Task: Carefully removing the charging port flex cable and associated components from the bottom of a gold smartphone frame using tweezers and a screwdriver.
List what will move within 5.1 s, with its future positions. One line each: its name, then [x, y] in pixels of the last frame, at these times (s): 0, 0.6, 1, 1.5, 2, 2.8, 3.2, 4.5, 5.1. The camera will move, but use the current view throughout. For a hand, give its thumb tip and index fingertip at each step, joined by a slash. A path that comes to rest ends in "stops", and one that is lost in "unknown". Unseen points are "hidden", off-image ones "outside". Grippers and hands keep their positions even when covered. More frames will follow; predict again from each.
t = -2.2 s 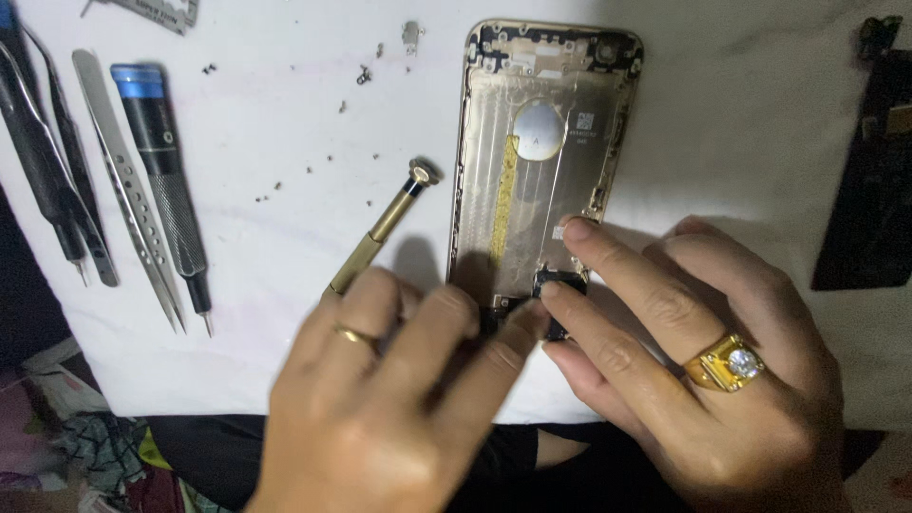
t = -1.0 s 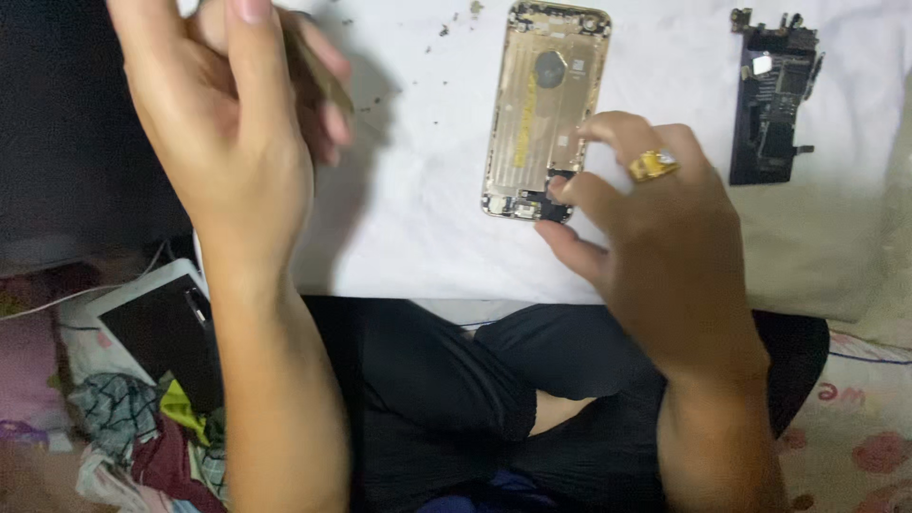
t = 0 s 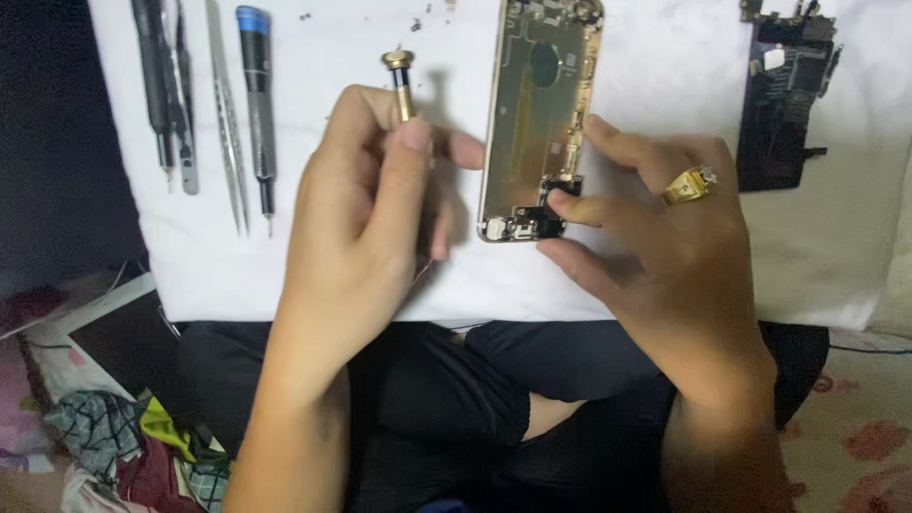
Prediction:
gold smartphone frame: [539, 117] [545, 120] [555, 121] [560, 115] [560, 118] [541, 119] [540, 120] [585, 129] [596, 174]
gold precision screwdriver: [406, 121] [438, 174] [441, 183] [439, 185] [440, 190] [424, 189] [423, 195] [398, 182] [416, 197]
left hand: [420, 128]/[428, 158] [491, 173]/[457, 186] [523, 201]/[466, 192] [519, 200]/[467, 188] [524, 207]/[466, 195] [508, 208]/[460, 198] [506, 212]/[457, 202] [505, 215]/[442, 208] [516, 222]/[448, 218]
right hand: [540, 235]/[562, 205] [540, 231]/[565, 211] [537, 239]/[559, 191] [544, 231]/[560, 201] [545, 228]/[559, 208] [541, 221]/[551, 213] [541, 220]/[546, 212] [602, 253]/[603, 215] [603, 269]/[615, 260]

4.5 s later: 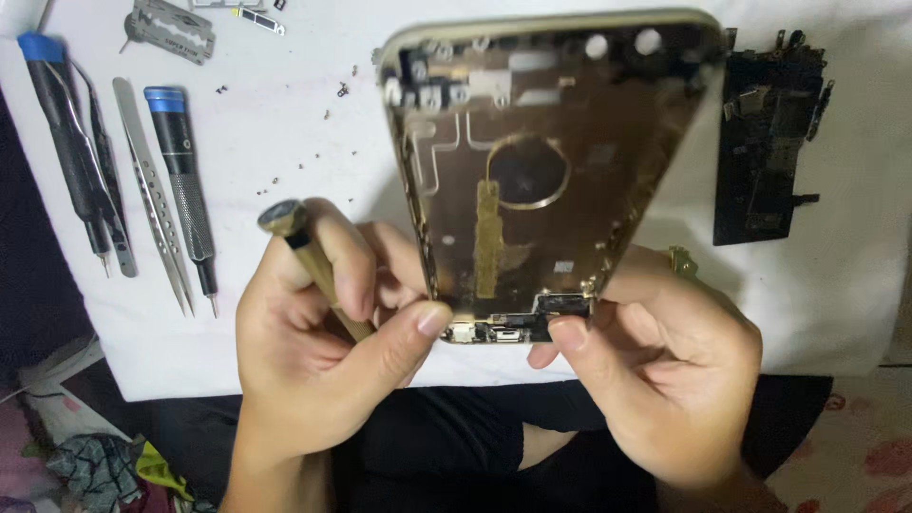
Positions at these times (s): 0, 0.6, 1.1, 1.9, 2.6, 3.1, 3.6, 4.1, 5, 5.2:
gold smartphone frame: [527, 200] [544, 247] [532, 293] [502, 181] [488, 167] [474, 174] stops
gold precision screwdriver: [322, 274] [350, 281] [349, 285] [361, 260] [373, 231] [60, 199] outside [97, 146] [64, 154] [56, 154]
left hand: [436, 311]/[360, 314] [452, 312]/[374, 316] [449, 310]/[375, 316] [442, 261]/[378, 277] [435, 235]/[392, 203] [113, 193]/[75, 182] [25, 157]/outside [166, 148]/[77, 125] [105, 152]/[58, 142] [94, 153]/[47, 148]
right hand: [559, 326]/[560, 281] [561, 342]/[574, 332] [565, 301]/[568, 313] [530, 272]/[573, 323] [507, 253]/[537, 263] [499, 282]/[533, 274] [510, 271]/[524, 265] stops

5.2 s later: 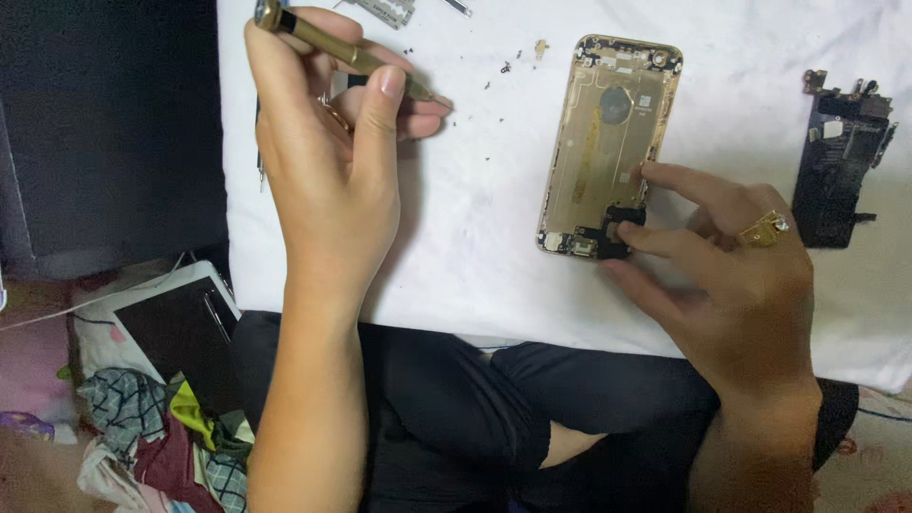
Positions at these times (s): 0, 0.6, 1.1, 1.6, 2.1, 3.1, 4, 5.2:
gold precision screwdriver: [353, 57] [363, 62] [550, 137] [572, 147] [577, 152] hidden hidden [409, 69]
left hand: [381, 61]/[347, 52] [399, 70]/[366, 64] [578, 163]/[500, 52] [598, 170]/[527, 68] [604, 177]/[539, 77] [696, 202]/[764, 174] [704, 208]/[758, 173] [448, 70]/[362, 9]
right hand: [605, 246]/[626, 239] [606, 246]/[626, 238] [598, 255]/[639, 242] [601, 249]/[632, 242] [600, 258]/[629, 241] [604, 250]/[635, 238] [604, 245]/[641, 237] [636, 248]/[636, 217]

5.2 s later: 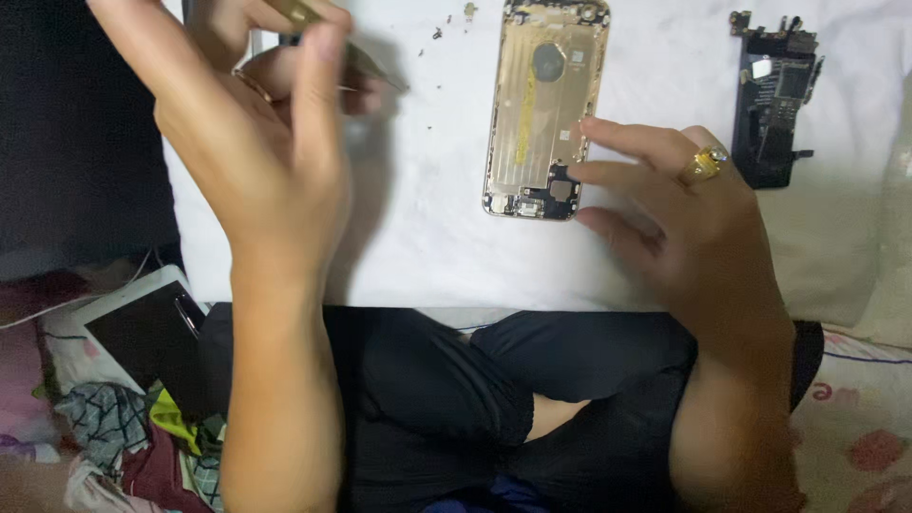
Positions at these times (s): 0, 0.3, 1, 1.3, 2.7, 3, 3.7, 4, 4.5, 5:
gold precision screwdriver: [321, 31] [312, 26] [345, 27] [360, 35] [497, 126] [508, 136] [486, 121] [489, 122] hidden hidden
left hand: [365, 32]/outside [312, 21]/[244, 12] [353, 29]/outside [368, 34]/outside [523, 134]/[448, 52] [537, 156]/[462, 67] [506, 136]/[450, 55] [511, 138]/[453, 59] [549, 181]/[548, 149] [568, 179]/[556, 133]
right hand: [581, 203]/[580, 174] [555, 205]/[580, 167] [557, 203]/[573, 157] [581, 182]/[589, 160] [561, 184]/[581, 200] [560, 184]/[584, 200] [538, 220]/[574, 155] [535, 215]/[572, 157] [536, 216]/[578, 158] [547, 213]/[592, 173]

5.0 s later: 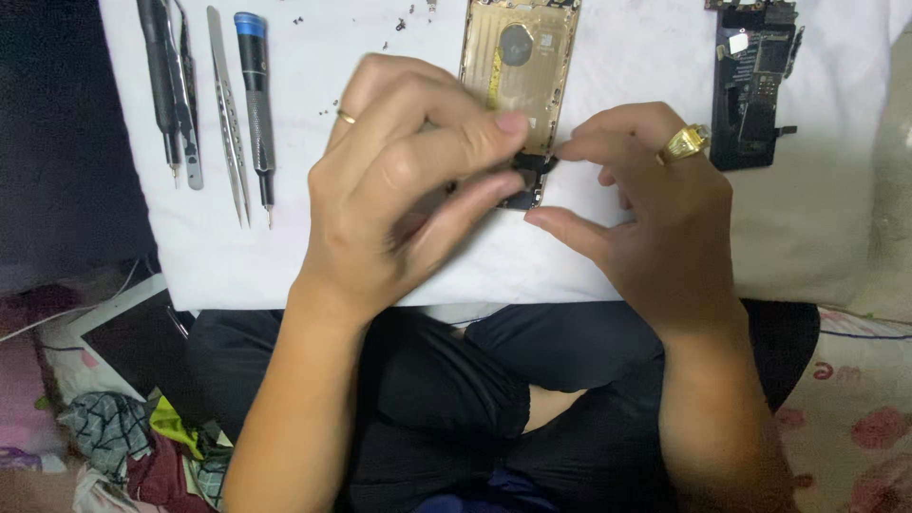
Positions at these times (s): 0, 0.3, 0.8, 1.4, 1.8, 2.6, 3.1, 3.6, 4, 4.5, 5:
gold precision screwdriver: hidden hidden hidden [500, 140] [471, 123] [483, 83] [488, 84] [491, 86] [518, 102] hidden hidden
left hand: [528, 169]/[507, 122] [530, 184]/[521, 131] [509, 174]/[519, 139] [501, 168]/[510, 89] [488, 156]/[434, 58] [518, 111]/[432, 19] [514, 113]/[436, 21] [514, 113]/[443, 22] [529, 131]/[481, 38] [563, 158]/[621, 108] [586, 145]/[628, 95]
right hand: [524, 204]/[565, 161] [532, 206]/[567, 160] [549, 190]/[567, 164] [559, 184]/[567, 163] [561, 181]/[568, 166] [547, 193]/[571, 167] stops

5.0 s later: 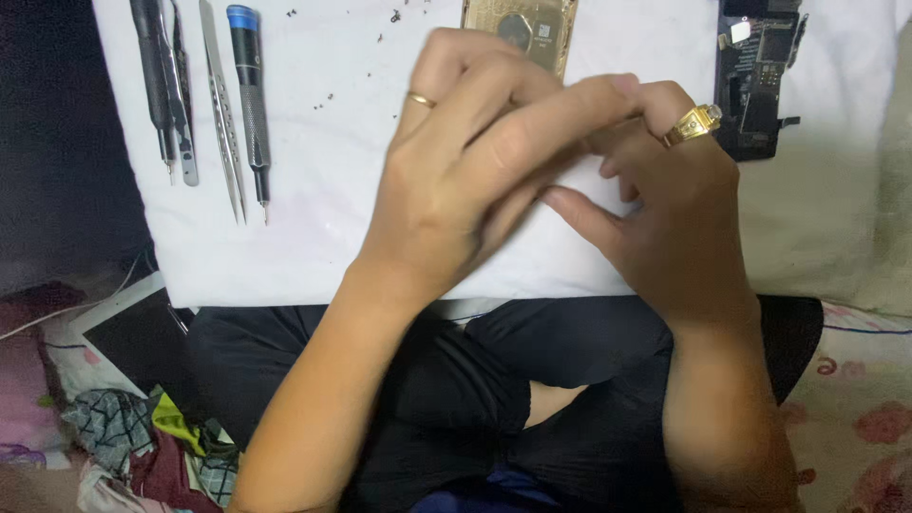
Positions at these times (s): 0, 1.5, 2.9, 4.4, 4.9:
gold precision screwdriver: hidden hidden [299, 30] [453, 106] [458, 111]
left hand: [582, 132]/[623, 79] [564, 157]/[641, 101] [321, 33]/outside [491, 123]/[385, 22] [494, 132]/[393, 27]
right hand: [546, 185]/[581, 149] [555, 195]/[591, 139] [521, 193]/[552, 145] [512, 180]/[529, 187] [515, 177]/[534, 190]

